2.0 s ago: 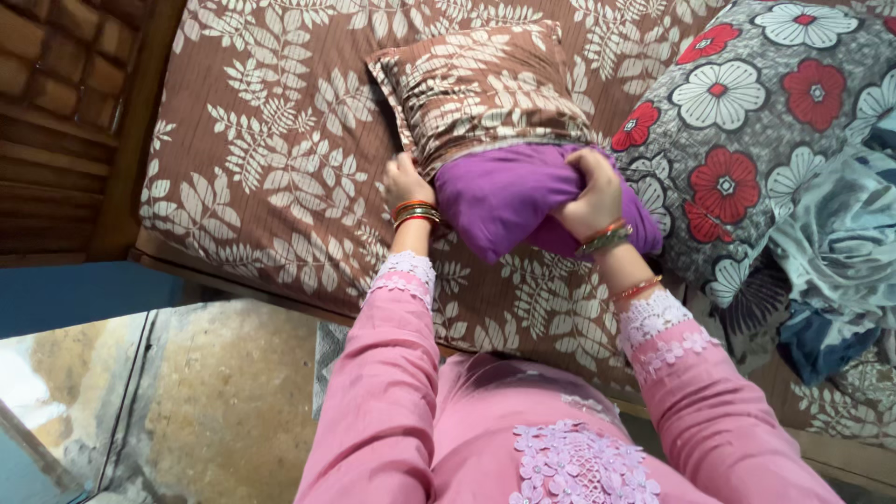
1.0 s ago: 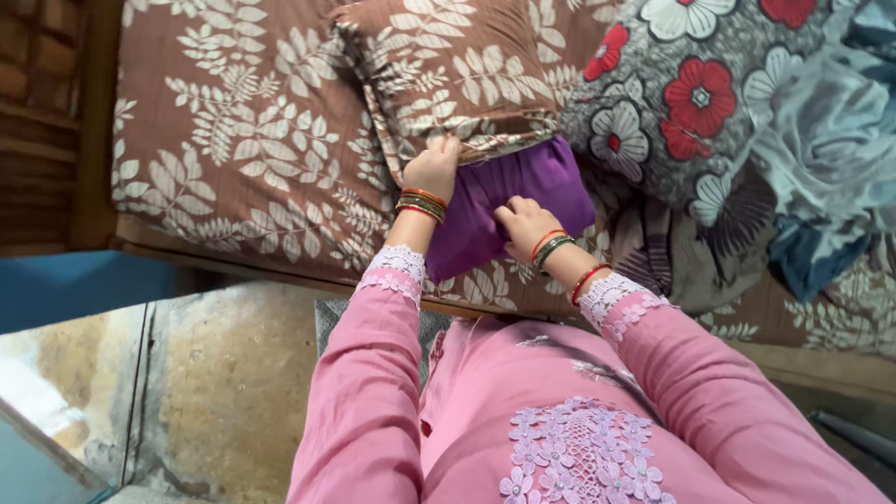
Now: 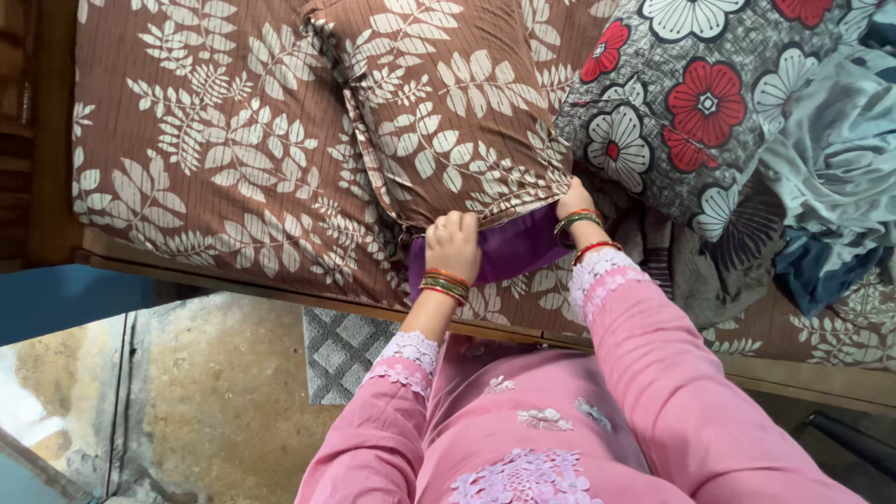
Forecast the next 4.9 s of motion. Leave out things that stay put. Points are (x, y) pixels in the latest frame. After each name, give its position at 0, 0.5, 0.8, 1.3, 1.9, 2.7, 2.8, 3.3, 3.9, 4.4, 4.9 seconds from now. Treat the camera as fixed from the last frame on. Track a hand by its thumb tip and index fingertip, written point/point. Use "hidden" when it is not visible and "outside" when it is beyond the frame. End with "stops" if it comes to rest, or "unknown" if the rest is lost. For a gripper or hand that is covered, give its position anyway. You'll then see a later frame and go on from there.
purple pillow: (497, 246) (472, 257) (486, 215) (492, 211) (489, 244) (501, 257) (499, 258) (496, 263) (466, 223) (461, 250) (491, 260)
brown leaf-print pillowcase: (445, 109) (436, 110) (434, 102) (438, 104) (439, 118) (447, 145) (450, 144) (442, 141) (421, 127) (423, 124) (433, 133)
left hand: (467, 238)/(470, 220) (494, 233)/(501, 212) (518, 194)/(486, 175) (505, 199)/(482, 169) (505, 248)/(514, 208) (502, 252)/(510, 241) (477, 244)/(481, 232) (404, 249)/(396, 237) (373, 255)/(380, 258) (396, 281)/(364, 254) (402, 289)/(377, 258)
right hand: (566, 184)/(570, 177) (549, 200)/(546, 187) (557, 150)/(560, 139) (561, 204)/(563, 196) (578, 214)/(568, 207) (493, 291)/(506, 253) (474, 294)/(484, 253) (462, 277)/(461, 253) (449, 210)/(451, 184) (433, 285)/(425, 243) (419, 275)/(420, 256)

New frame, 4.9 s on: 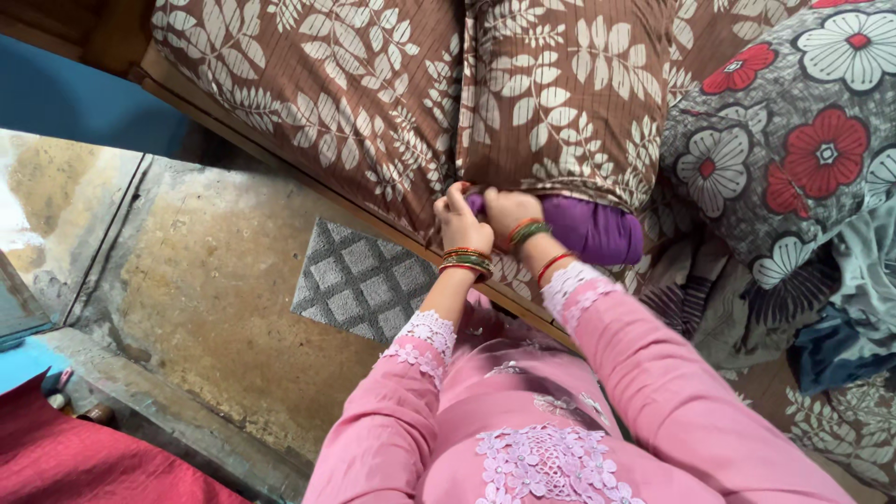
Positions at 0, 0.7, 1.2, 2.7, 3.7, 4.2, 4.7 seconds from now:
purple pillow: (563, 227) (587, 218) (576, 223) hidden hidden hidden hidden
brown leaf-print pillowcase: (563, 81) (547, 90) (548, 86) (553, 71) (579, 106) (561, 117) (561, 129)
left hand: (474, 224)/(462, 185) (564, 230)/(593, 216) (561, 223)/(577, 214) (571, 203)/(578, 207) (513, 208)/(515, 218) (508, 209)/(508, 230) (505, 219)/(504, 213)
right hand: (488, 218)/(495, 201) (577, 272)/(580, 258) (642, 254)/(635, 239) (566, 202)/(569, 199) (625, 259)/(633, 234) (692, 323)/(688, 312) (675, 305)/(674, 292)

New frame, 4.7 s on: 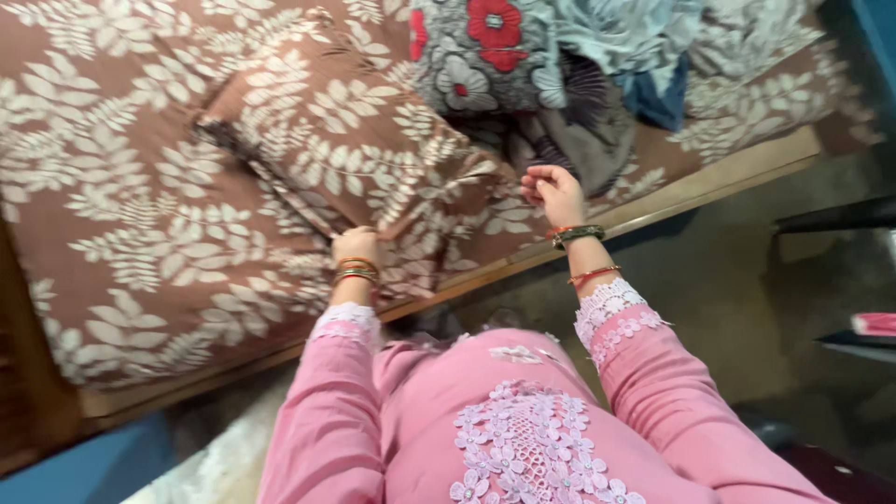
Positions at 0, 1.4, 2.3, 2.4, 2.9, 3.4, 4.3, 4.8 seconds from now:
brown leaf-print pillowcase: (347, 147) (367, 117) (364, 118) (365, 119) (363, 111) (361, 100) (342, 109) (323, 107)
left hand: (378, 240)/(375, 236) (403, 223)/(402, 215) (400, 221)/(397, 209) (401, 221)/(398, 211) (407, 213)/(405, 207) (407, 217)/(410, 205) (461, 159)/(460, 147) (461, 169)/(455, 161)
right hand: (541, 181)/(532, 172) (428, 229)/(428, 222) (412, 229)/(410, 227) (416, 224)/(413, 219) (426, 207)/(426, 202) (436, 205)/(421, 211) (485, 171)/(487, 182) (486, 173)/(483, 174)

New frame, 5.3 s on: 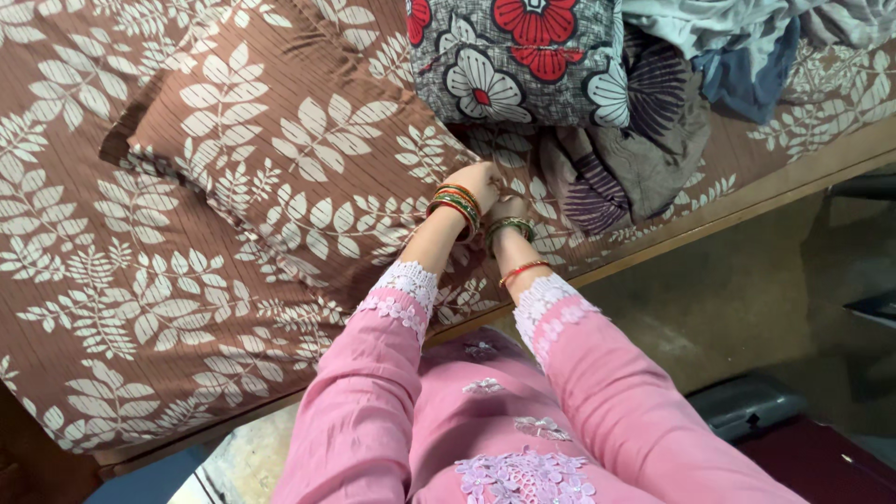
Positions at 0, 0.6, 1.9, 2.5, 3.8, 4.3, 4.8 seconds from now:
brown leaf-print pillowcase: (301, 151) (288, 179) (344, 195) (309, 241) (278, 149) (362, 205) (310, 168)
left hand: (494, 186)/(497, 182) (488, 197)/(492, 181) (311, 312)/(318, 303) (263, 345)/(244, 337) (414, 261)/(405, 230) (277, 292)/(281, 280) (298, 182)/(264, 126)
right hand: (484, 197)/(485, 200) (477, 208)/(466, 192) (469, 172)/(451, 195) (461, 254)/(446, 237) (323, 274)/(300, 235) (495, 276)/(493, 269) (328, 167)/(349, 120)

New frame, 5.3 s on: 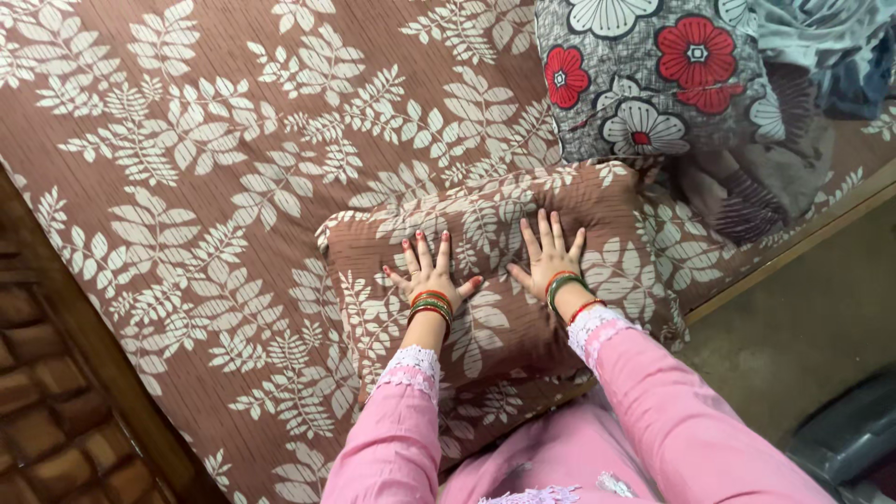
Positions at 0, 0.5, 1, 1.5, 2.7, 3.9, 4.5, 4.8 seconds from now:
brown leaf-print pillowcase: (493, 273) (493, 273) (490, 272) (495, 301) (140, 172) stops
left hand: (484, 283)/(444, 233) (476, 274)/(440, 224) (371, 313)/(330, 320) (381, 347)/(383, 351) (160, 378)/(164, 369) (550, 315)/(551, 285) (651, 240)/(650, 208) (642, 241)/(642, 209)
right hand: (510, 269)/(525, 218) (504, 258)/(520, 211) (603, 296)/(642, 266) (638, 286)/(639, 290) (240, 363)/(230, 337) (734, 189)/(772, 161) (800, 127)/(798, 116) (740, 198)/(738, 200)

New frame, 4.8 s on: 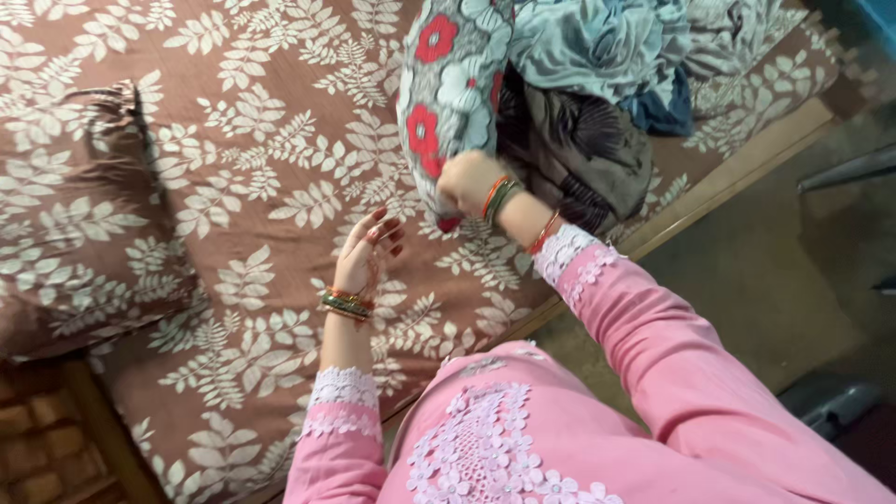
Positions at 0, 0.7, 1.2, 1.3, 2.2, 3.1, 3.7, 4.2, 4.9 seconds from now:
grey pillow with red and white flowers: (451, 91) (510, 123) (450, 155) stops
pale inside-out leaf-print pillowcase: (731, 31) (731, 31) (731, 31) outside outside (498, 169) (442, 135) (464, 137) (443, 140)
left hand: (374, 230)/(382, 210) (461, 189)/(470, 171) (483, 140)/(492, 124) (482, 134)/(491, 119) (484, 114)/(496, 102) (457, 173)/(465, 169) (425, 176)/(414, 174) (387, 188)/(404, 157) (398, 191)/(351, 177)
right hand: (460, 198)/(458, 199) (636, 212)/(621, 199) (695, 135)/(694, 115) (699, 127)/(707, 103) (734, 49)/(747, 22) (555, 129)/(543, 117) (550, 126)/(517, 124) (591, 108)/(615, 48) (513, 156)/(536, 99)

